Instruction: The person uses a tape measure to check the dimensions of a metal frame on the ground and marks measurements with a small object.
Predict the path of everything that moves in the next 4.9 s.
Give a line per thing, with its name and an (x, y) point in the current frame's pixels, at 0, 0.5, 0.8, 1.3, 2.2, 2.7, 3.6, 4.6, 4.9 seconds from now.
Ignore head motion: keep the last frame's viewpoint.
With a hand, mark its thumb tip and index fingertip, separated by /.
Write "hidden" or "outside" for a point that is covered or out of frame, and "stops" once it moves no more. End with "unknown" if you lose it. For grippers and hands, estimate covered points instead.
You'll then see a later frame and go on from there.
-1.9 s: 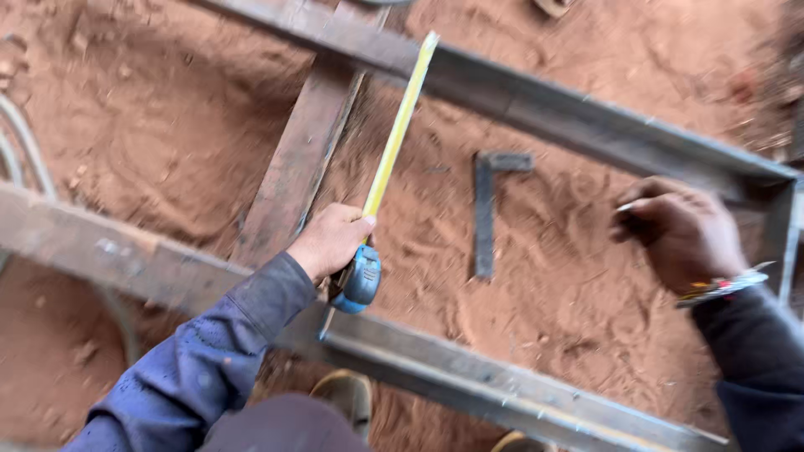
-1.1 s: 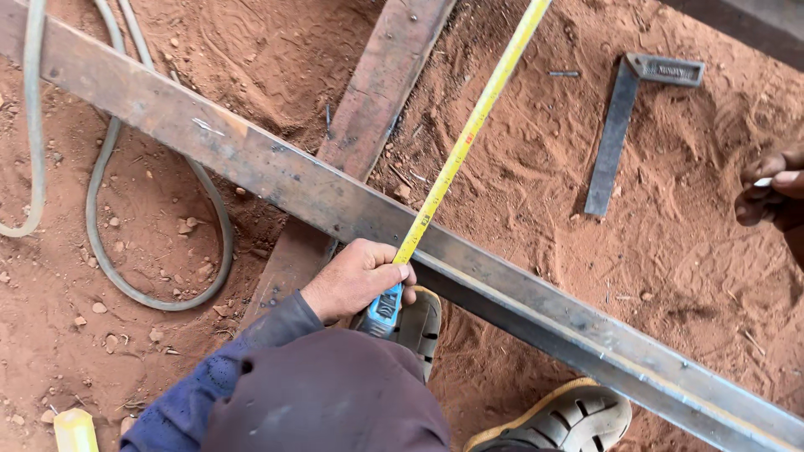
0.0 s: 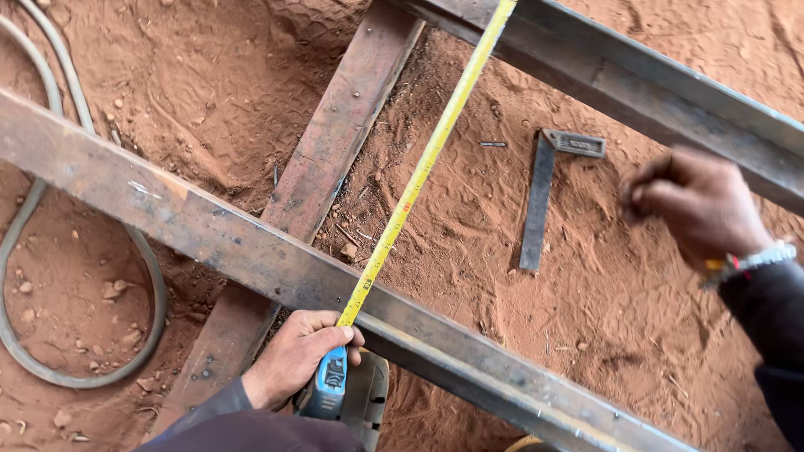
blue and black tape measure with yellow blade: (329, 379) (332, 376) (331, 375) (326, 374) (312, 388) (312, 392) (319, 386) stops
left hand: (348, 331)/(358, 346) (348, 337)/(359, 356) (347, 339)/(355, 359) (341, 341)/(350, 360) (334, 341)/(347, 358) (334, 341)/(349, 356) (338, 343)/(353, 358) stops
right hand: (646, 189)/(636, 187) outside outside outside (491, 67)/(486, 62) (487, 79)/(485, 78) (502, 56)/(502, 46) (503, 39)/(493, 39) (504, 41)/(492, 38)

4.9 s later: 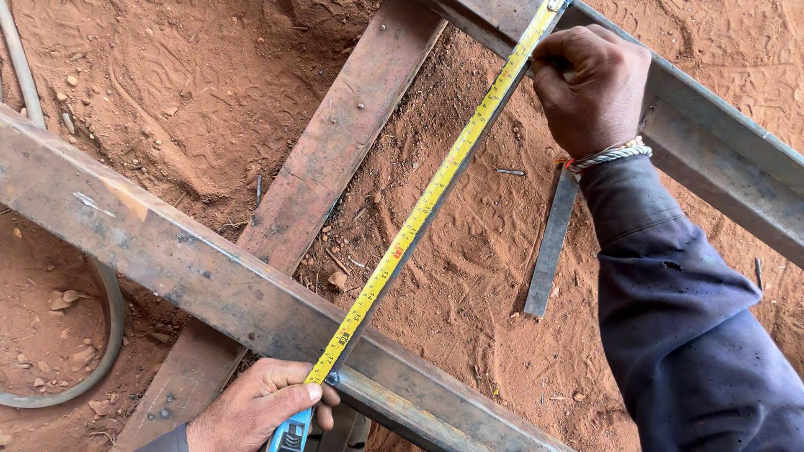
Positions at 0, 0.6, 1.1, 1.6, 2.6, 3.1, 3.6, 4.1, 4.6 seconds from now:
small white chalk piece: hidden hidden hidden hidden (538, 91) (495, 123) hidden hidden hidden
right hand: (554, 64)/(541, 58) (577, 67)/(568, 70) (545, 69)/(550, 68) (559, 56)/(548, 60) (562, 79)/(546, 90) (508, 122)/(502, 116) (500, 122)/(494, 116) (500, 123)/(495, 128) (505, 121)/(499, 134)

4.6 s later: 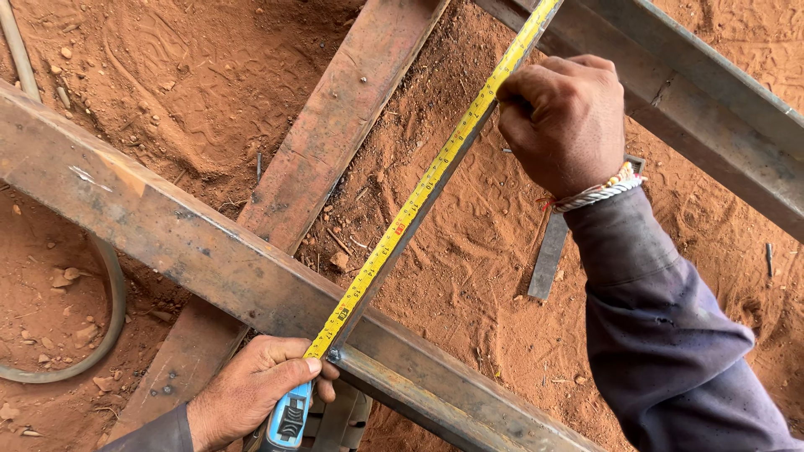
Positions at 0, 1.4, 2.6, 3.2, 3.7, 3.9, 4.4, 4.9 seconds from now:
right hand: (515, 93)/(508, 107) (510, 86)/(503, 96) (457, 184)/(454, 175) (466, 169)/(465, 165) (459, 168)/(463, 172) (458, 167)/(462, 168) (460, 168)/(463, 171) (470, 185)/(476, 196)

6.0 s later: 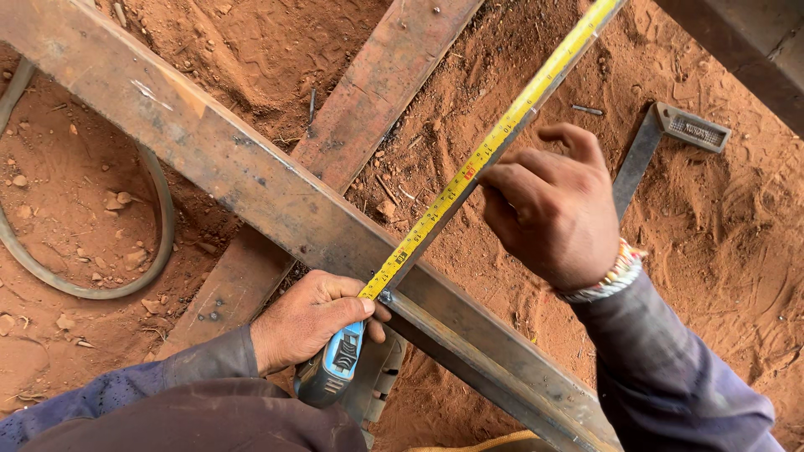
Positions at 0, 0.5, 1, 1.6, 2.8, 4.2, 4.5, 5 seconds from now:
blue and black tape measure with yellow blade: (338, 359) (340, 359) (342, 354) (343, 352) (343, 354) (347, 349) (348, 347) (322, 286)
left hand: (370, 307)/(383, 322) (369, 308)/(384, 320) (369, 303)/(384, 316) (369, 300)/(384, 315) (371, 300)/(386, 314) (372, 296)/(388, 308) (372, 296)/(387, 306) (344, 231)/(365, 243)
right hand: (483, 187)/(484, 184) (466, 239)/(466, 236) (440, 242)/(440, 238) (435, 249)/(435, 239) (429, 253)/(425, 248) (430, 244)/(429, 239) (434, 247)/(431, 241) (629, 98)/(646, 89)

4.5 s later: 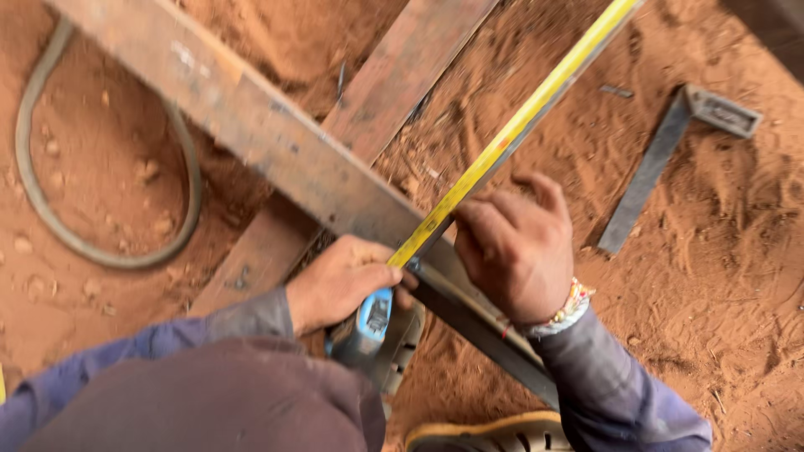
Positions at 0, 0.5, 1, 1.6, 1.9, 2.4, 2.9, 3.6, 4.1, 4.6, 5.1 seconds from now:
blue and black tape measure with yellow blade: (369, 323) (349, 258) (346, 240) (342, 248) (342, 259) (556, 272) outside outside outside stops
left hand: (395, 273)/(408, 285) (373, 206)/(391, 221) (368, 190)/(386, 204) (375, 201)/(393, 216) (370, 212)/(388, 225) (639, 220)/(639, 233) outside outside outside outside outside
right hand: (463, 224)/(461, 216) (666, 80)/(685, 71) (624, 79)/(643, 72) (536, 220)/(549, 213) (537, 292)/(545, 276) outside outside outside outside outside outside

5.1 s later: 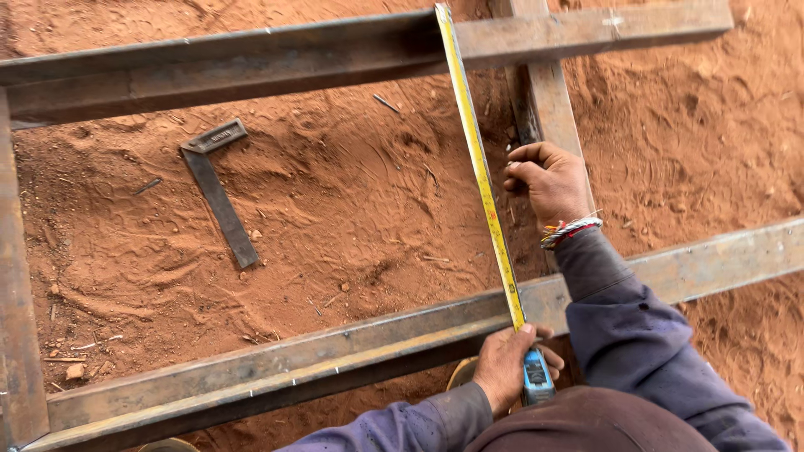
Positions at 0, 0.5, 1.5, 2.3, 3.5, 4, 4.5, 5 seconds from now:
blue and black tape measure with yellow blade: (536, 375) (538, 372) (546, 365) stops
small white chalk piece: (511, 164) hidden hidden (464, 55) hidden hidden hidden (464, 56)
right hand: (514, 165)/(510, 161) (487, 36)/(482, 33) (474, 55)/(468, 50) (466, 49)/(466, 45) (472, 51)/(471, 45) (477, 53)/(473, 50) (469, 52)/(469, 47) (467, 50)/(466, 45)

